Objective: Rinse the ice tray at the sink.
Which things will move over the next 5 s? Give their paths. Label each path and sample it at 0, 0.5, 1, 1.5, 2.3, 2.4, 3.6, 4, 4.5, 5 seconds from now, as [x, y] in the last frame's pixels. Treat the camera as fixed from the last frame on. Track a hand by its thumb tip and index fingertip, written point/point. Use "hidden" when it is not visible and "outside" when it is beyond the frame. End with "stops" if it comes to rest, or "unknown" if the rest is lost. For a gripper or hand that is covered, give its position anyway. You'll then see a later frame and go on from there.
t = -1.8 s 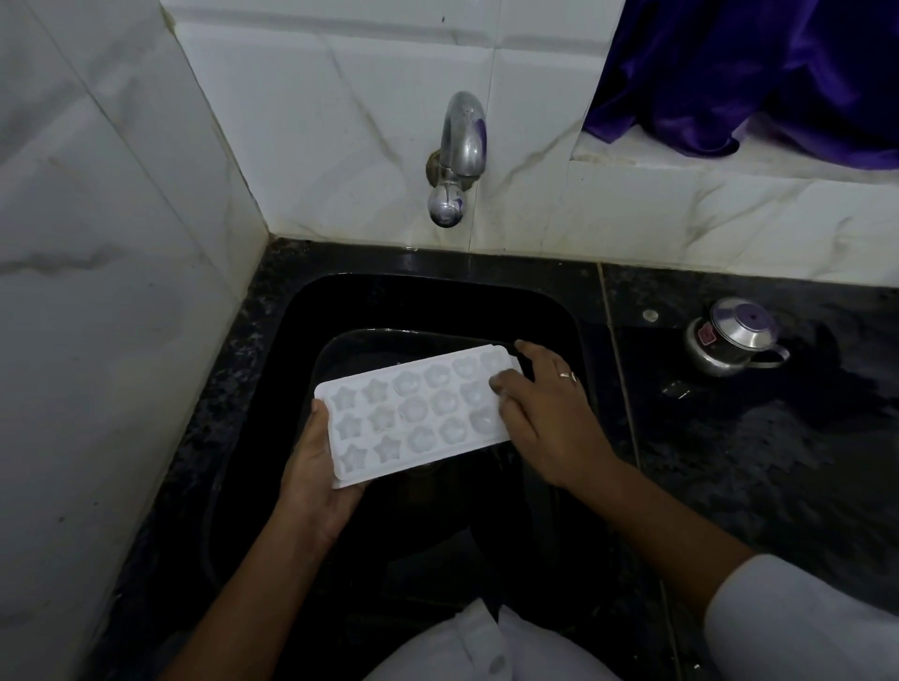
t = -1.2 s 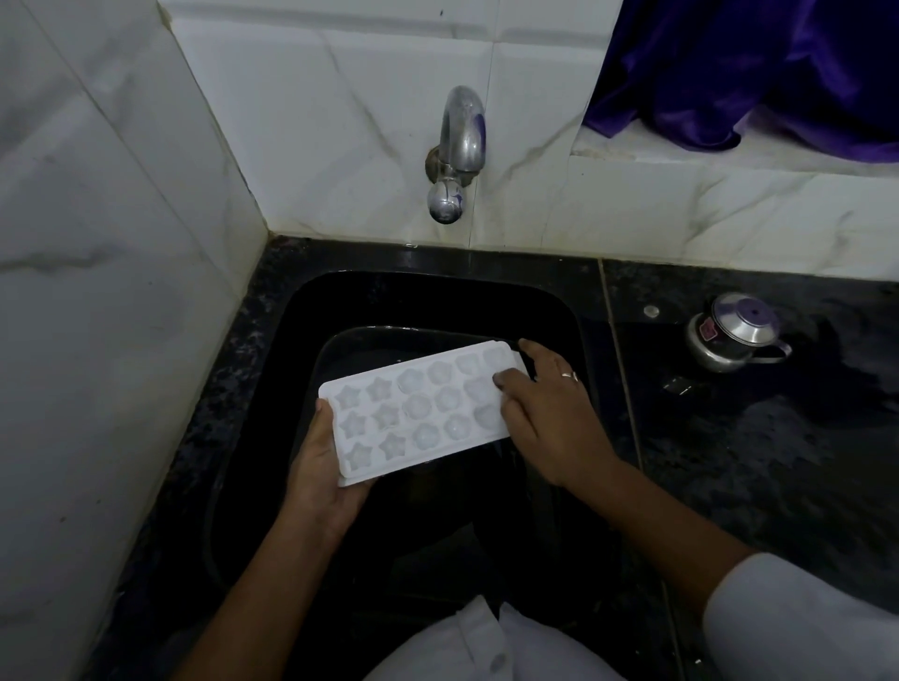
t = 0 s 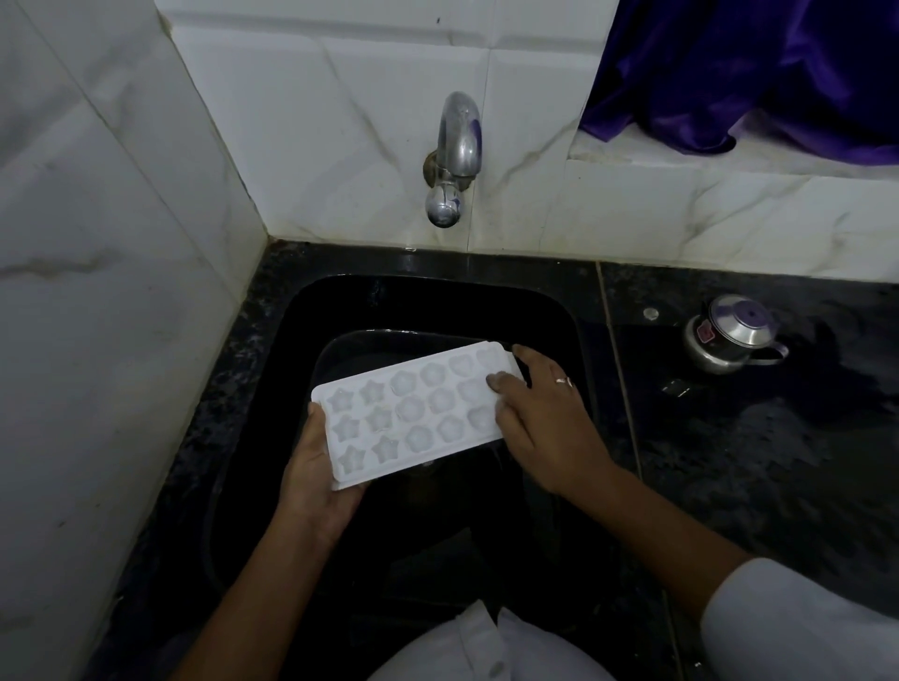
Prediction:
white plastic ice tray: [417, 411] [411, 412] [410, 408] [417, 406] [412, 408] [412, 407] [417, 407] [407, 409] [391, 424] [364, 409]
left hand: [319, 401]/[372, 396] [315, 400]/[365, 395] [311, 393]/[367, 383] [317, 395]/[370, 390] [314, 395]/[369, 387] [315, 395]/[366, 390] [320, 398]/[376, 391] [305, 401]/[358, 394] [281, 424]/[336, 411] [244, 400]/[304, 388]
right hand: [503, 404]/[492, 387] [508, 412]/[495, 378] [506, 423]/[496, 404] [501, 415]/[499, 410] [506, 423]/[496, 404] [514, 414]/[500, 399] [515, 411]/[504, 399] [502, 423]/[491, 402] [487, 429]/[479, 417] [466, 427]/[459, 407]

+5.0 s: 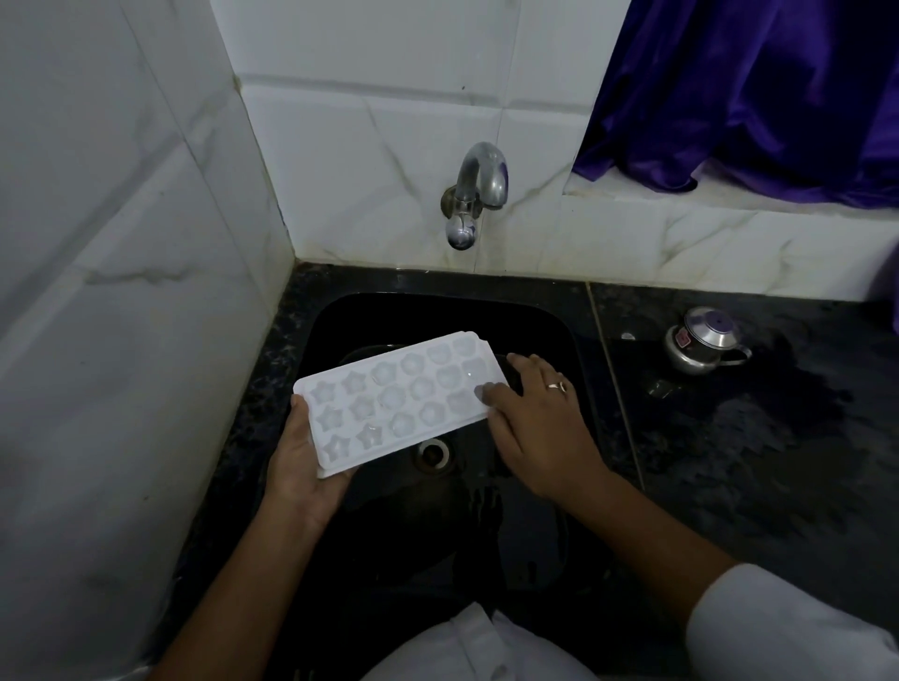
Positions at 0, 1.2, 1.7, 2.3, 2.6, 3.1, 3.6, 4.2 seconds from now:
white plastic ice tray: [400, 402] [377, 405] [377, 405] [383, 409] [381, 406] [380, 406] [384, 406] [396, 405]
left hand: [301, 391]/[346, 385] [284, 384]/[329, 380] [280, 386]/[328, 381] [285, 387]/[331, 384] [283, 385]/[329, 380] [283, 386]/[330, 380] [287, 385]/[332, 382] [296, 385]/[340, 384]
right hand: [494, 410]/[485, 396] [457, 422]/[461, 415] [441, 429]/[443, 405] [427, 435]/[432, 424] [431, 430]/[433, 423] [431, 434]/[431, 419] [434, 434]/[436, 417] [449, 423]/[448, 414]

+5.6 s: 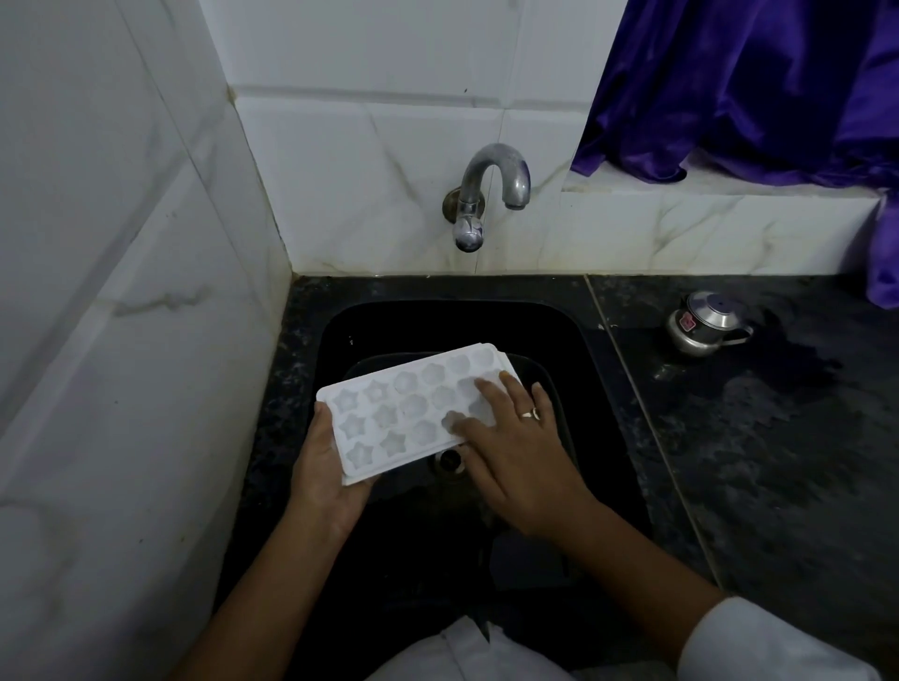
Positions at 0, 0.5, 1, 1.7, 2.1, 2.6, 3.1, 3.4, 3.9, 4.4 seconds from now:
white plastic ice tray: [423, 411] [426, 411] [424, 408] [430, 405] [432, 403] [441, 403] [442, 405] [439, 406] [429, 408] [446, 405]
left hand: [323, 399]/[366, 393] [326, 402]/[374, 396] [323, 400]/[368, 395] [331, 398]/[375, 389] [331, 396]/[379, 388] [337, 397]/[387, 390] [340, 399]/[388, 393] [340, 398]/[388, 394] [330, 397]/[377, 391] [342, 397]/[391, 393]
right hand: [466, 442]/[456, 422] [454, 443]/[453, 427] [462, 430]/[455, 417] [453, 438]/[457, 422] [443, 445]/[436, 422] [439, 452]/[438, 428] [452, 438]/[444, 423] [450, 437]/[442, 423] [444, 455]/[434, 425] [442, 446]/[443, 431]

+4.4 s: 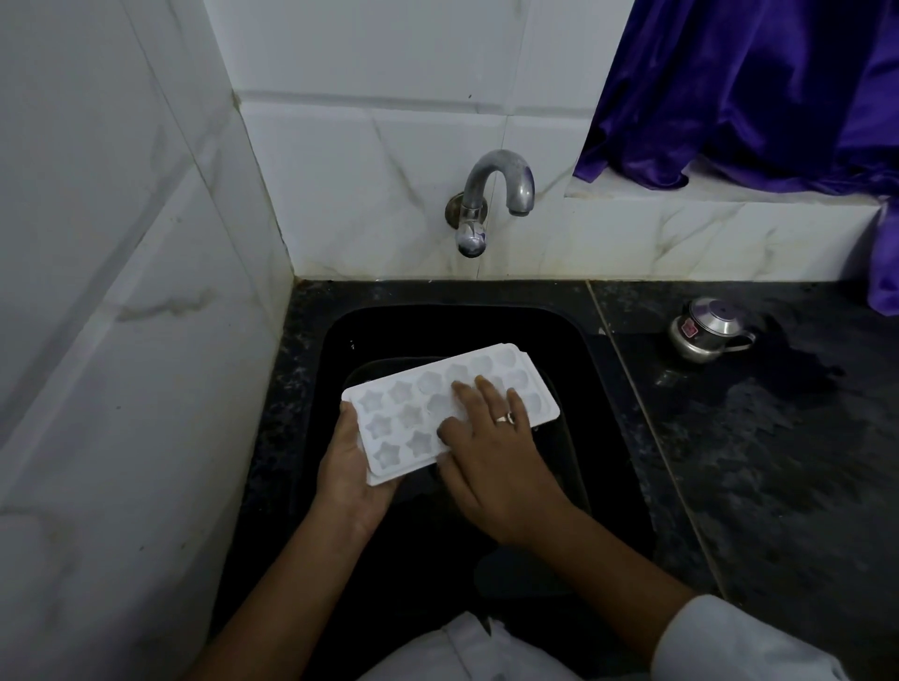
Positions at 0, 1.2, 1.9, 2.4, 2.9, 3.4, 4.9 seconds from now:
white plastic ice tray: [448, 411] [479, 407] [509, 408] [528, 405] [524, 409] [539, 410] [529, 415]
left hand: [345, 403]/[394, 399] [385, 404]/[431, 396] [415, 411]/[457, 405] [437, 405]/[474, 403] [432, 408]/[476, 404] [443, 409]/[485, 406] [435, 413]/[480, 417]
right hand: [445, 453]/[446, 437] [506, 438]/[491, 426] [539, 449]/[518, 429] [540, 451]/[519, 440] [537, 472]/[512, 444] [527, 466]/[518, 454] [508, 496]/[483, 466]

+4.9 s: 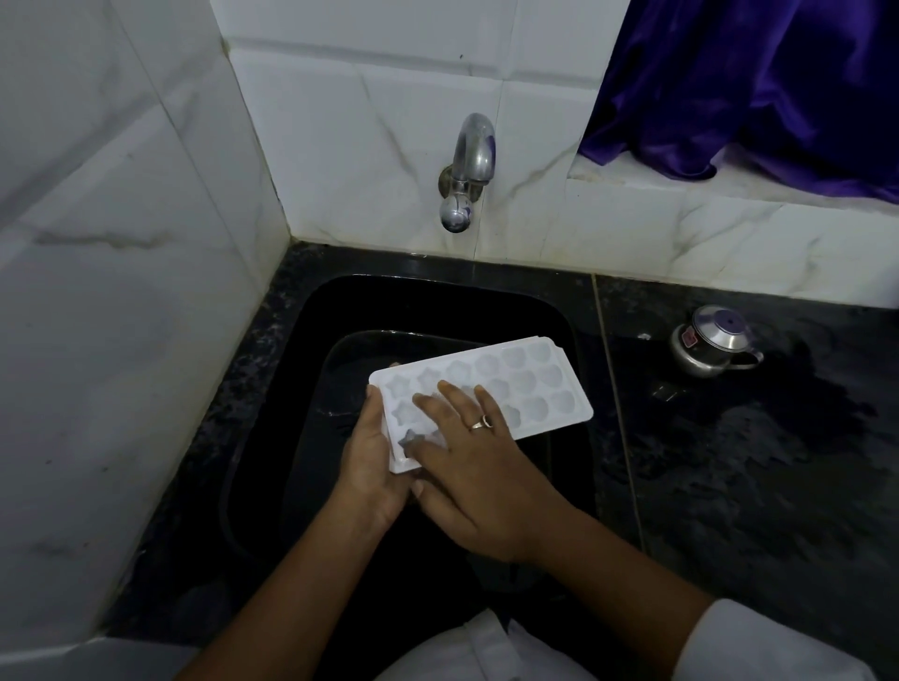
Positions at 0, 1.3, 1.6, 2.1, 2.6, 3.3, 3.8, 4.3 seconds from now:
white plastic ice tray: [479, 402] [478, 410] [477, 409] [473, 411] [419, 408] [431, 376] [434, 344] [406, 346]
left hand: [378, 384]/[431, 396] [378, 389]/[428, 400] [377, 391]/[426, 402] [378, 389]/[427, 403] [321, 389]/[368, 389] [323, 338]/[376, 354] [338, 301]/[379, 315] [331, 329]/[355, 332]
right hand: [421, 477]/[409, 444] [441, 471]/[418, 445] [442, 471]/[419, 444] [423, 493]/[404, 449] [501, 435]/[484, 387] [503, 343]/[506, 348] [502, 311]/[499, 324] [476, 388]/[469, 351]

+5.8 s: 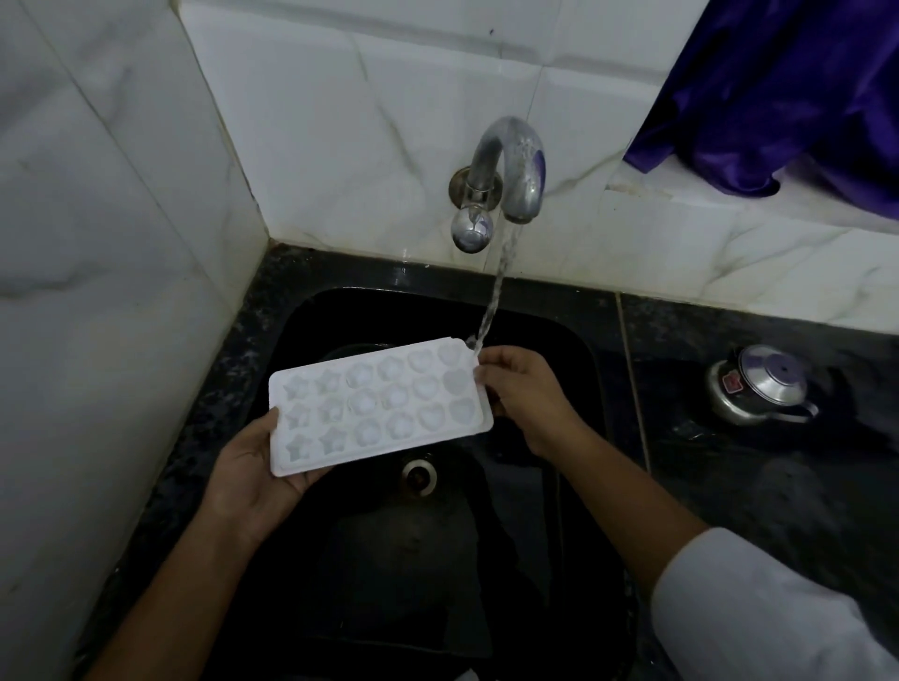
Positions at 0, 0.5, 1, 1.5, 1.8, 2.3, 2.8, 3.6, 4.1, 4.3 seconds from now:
white plastic ice tray: [379, 404] [375, 396] [386, 393] [399, 382] [431, 380] [447, 362] [486, 365] [528, 365] [551, 366] [560, 381]
left hand: [288, 403]/[320, 393] [274, 396]/[316, 393] [282, 392]/[328, 381] [301, 378]/[348, 375] [336, 365]/[380, 361] [346, 342]/[384, 343] [383, 336]/[422, 344] [422, 341]/[463, 351] [441, 339]/[490, 353] [455, 346]/[496, 354]
right hand: [478, 373]/[466, 372] [472, 356]/[458, 362] [478, 335]/[488, 362] [477, 385]/[479, 337] [491, 395]/[503, 330] [483, 470]/[478, 371] [483, 426]/[489, 339] [471, 456]/[468, 360] [453, 478]/[450, 381] [464, 432]/[468, 350]

